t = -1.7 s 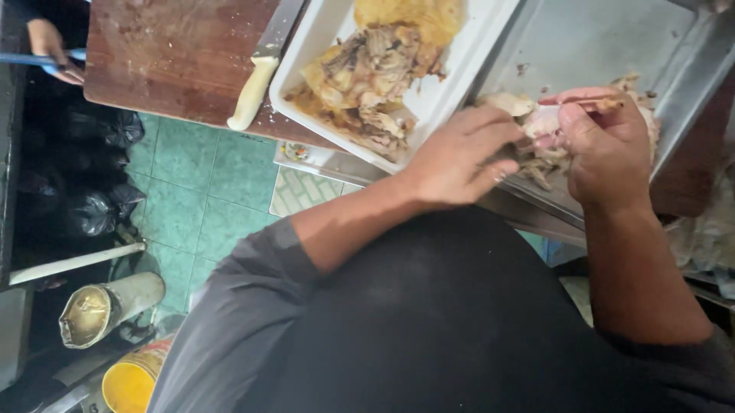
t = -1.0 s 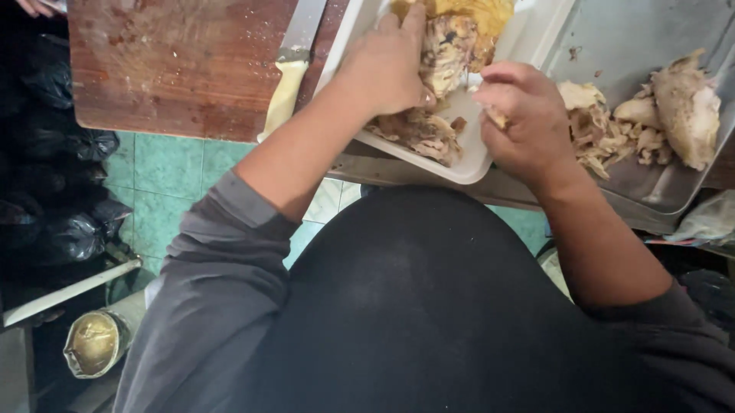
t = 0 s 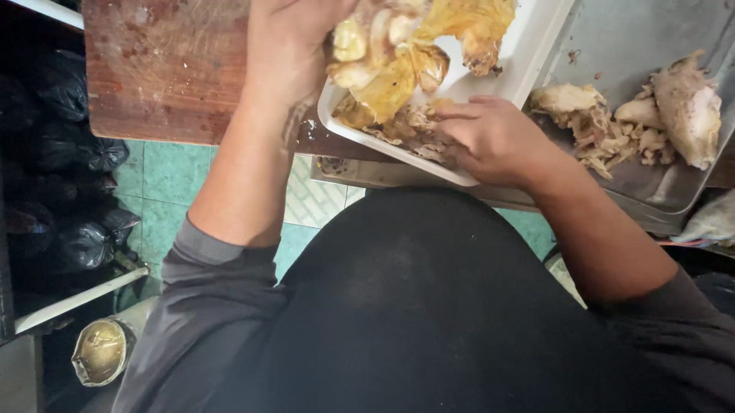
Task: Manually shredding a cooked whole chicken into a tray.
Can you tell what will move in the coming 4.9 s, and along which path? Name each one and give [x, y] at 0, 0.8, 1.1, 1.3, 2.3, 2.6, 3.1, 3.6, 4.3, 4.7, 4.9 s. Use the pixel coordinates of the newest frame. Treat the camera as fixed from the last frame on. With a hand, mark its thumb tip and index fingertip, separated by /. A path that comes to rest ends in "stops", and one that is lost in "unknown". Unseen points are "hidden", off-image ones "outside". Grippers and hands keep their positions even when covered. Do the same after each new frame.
cooked chicken breast piece: [385, 40] [496, 62] [491, 62] [490, 60] [510, 27] [507, 34] [470, 79] [430, 68] [299, 57] [327, 72] [337, 68]
chicken wing piece: hidden hidden hidden hidden hidden hidden [522, 6] [526, 23] outside [471, 97] [454, 119]
left hand: [354, 1]/[353, 6] [463, 112]/[445, 55] [443, 94]/[429, 46] [451, 97]/[438, 46] [490, 103]/[466, 40] [493, 101]/[465, 6] [465, 102]/[459, 18] [436, 90]/[413, 23] [314, 85]/[268, 34] [332, 84]/[292, 36] [348, 82]/[308, 31]
right hand: [448, 146]/[442, 129] [576, 33]/outside [586, 16]/[471, 2] [569, 44]/[467, 1] [571, 19]/outside outside [520, 21]/outside [519, 57]/[533, 19] [650, 4]/outside [522, 93]/[523, 69] [525, 91]/[517, 66]

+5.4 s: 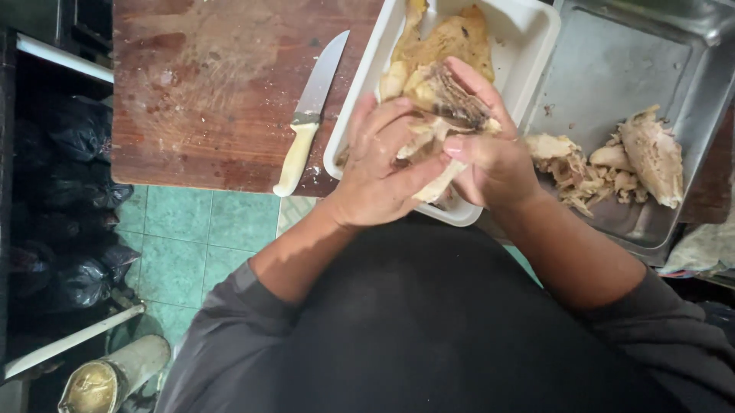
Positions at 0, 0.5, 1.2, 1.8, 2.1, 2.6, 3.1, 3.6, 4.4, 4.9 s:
cooked chicken breast piece: [442, 120] [438, 125] [424, 116] [416, 128] [414, 133] [424, 149] [423, 105] [478, 119] [508, 135] [518, 172]
left hand: [441, 179]/[441, 157] [421, 136]/[399, 70] [409, 122]/[392, 85] [402, 138]/[394, 109] [393, 141]/[398, 101] [399, 159]/[418, 127] [409, 133]/[414, 87] [465, 148]/[465, 107] [489, 150]/[495, 124] [494, 173]/[506, 146]
right hand: [465, 142]/[447, 69] [445, 123]/[447, 88] [437, 143]/[425, 96] [426, 154]/[417, 115] [426, 152]/[413, 117] [449, 169]/[423, 150] [445, 140]/[459, 69] [496, 116]/[487, 73] [528, 126]/[535, 95] [618, 97]/[626, 72]

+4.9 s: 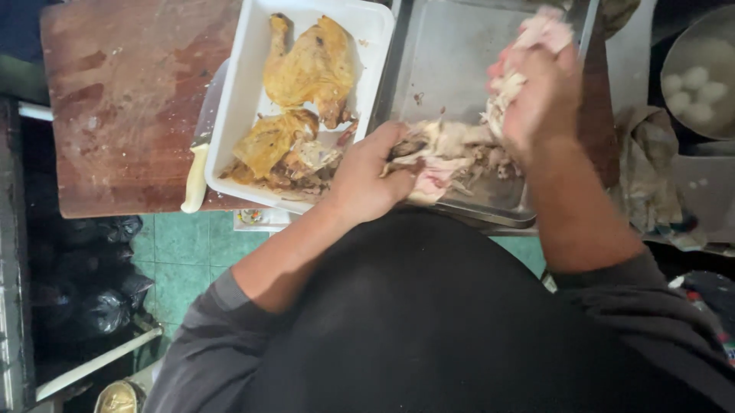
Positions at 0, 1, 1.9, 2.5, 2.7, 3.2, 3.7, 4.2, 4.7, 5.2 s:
cooked chicken breast piece: [430, 161] [475, 102] [461, 120] [465, 148] [468, 146] [480, 114] [483, 100] [430, 122] [455, 138] [470, 140]
left hand: [406, 167]/[412, 137] [467, 101]/[473, 72] [438, 105]/[431, 94] [439, 154]/[441, 122] [442, 156]/[447, 119] [453, 141]/[446, 119] [452, 126]/[446, 108] [414, 135]/[416, 119] [426, 148]/[437, 116] [444, 140]/[450, 131]
right hand: [520, 59]/[523, 32] [483, 110]/[463, 94] [472, 117]/[471, 85] [452, 150]/[465, 116] [449, 144]/[464, 113] [471, 122]/[461, 96] [511, 77]/[496, 77] [498, 113]/[496, 115] [459, 153]/[451, 117] [469, 146]/[476, 122]

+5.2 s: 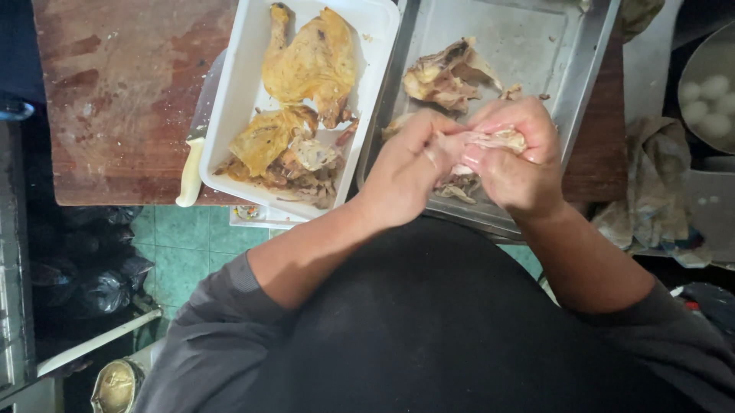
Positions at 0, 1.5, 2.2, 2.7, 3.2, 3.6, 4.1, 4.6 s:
cooked chicken breast piece: [477, 147] [482, 134] [468, 132] [469, 137] [473, 134] [465, 134] [459, 133] [449, 132]
left hand: [450, 146]/[456, 136] [444, 167]/[458, 128] [449, 159]/[461, 130] [461, 152]/[461, 144] [457, 140]/[463, 106] [456, 140]/[464, 122] [448, 134]/[453, 100] [448, 138]/[456, 107]
right hand: [475, 154]/[483, 130] [486, 146]/[473, 109] [484, 94]/[477, 102] [466, 127]/[466, 127] [487, 130]/[477, 112] [458, 143]/[475, 127] [485, 108]/[456, 103] [476, 106]/[447, 121]

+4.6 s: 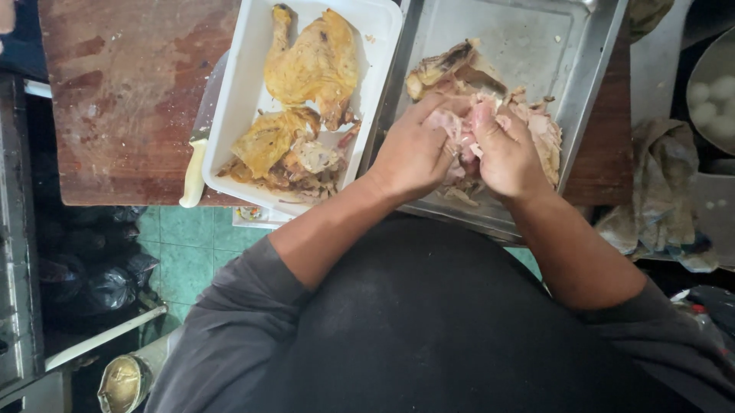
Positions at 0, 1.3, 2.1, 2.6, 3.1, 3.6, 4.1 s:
cooked chicken breast piece: [459, 132] [468, 134] [491, 142] [486, 119] [489, 117] [492, 114] [495, 105]
left hand: [458, 137]/[468, 107] [463, 166]/[459, 132] [474, 145]/[472, 126] [484, 142]/[485, 121] [485, 126]/[493, 112] [480, 154]/[477, 142] [481, 147]/[476, 139]

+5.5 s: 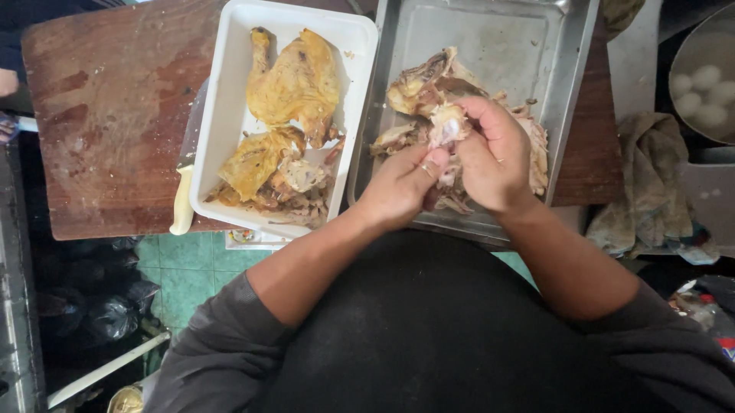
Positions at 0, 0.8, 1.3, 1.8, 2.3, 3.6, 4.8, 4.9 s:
cooked chicken breast piece: [448, 131] [453, 159] [442, 161] [385, 132] [427, 141] [452, 147] [412, 136] [410, 136]
left hand: [444, 154]/[445, 173] [447, 174]/[444, 173] [436, 176]/[437, 178] [380, 152]/[374, 164] [408, 156]/[425, 179] [442, 176]/[431, 175] [410, 150]/[432, 169] [415, 149]/[438, 161]
right hand: [465, 129]/[452, 105] [462, 157]/[449, 145] [472, 166]/[456, 169] [489, 158]/[480, 156] [444, 157]/[445, 117] [463, 142]/[457, 138] [460, 171]/[463, 165] [451, 173]/[453, 164]

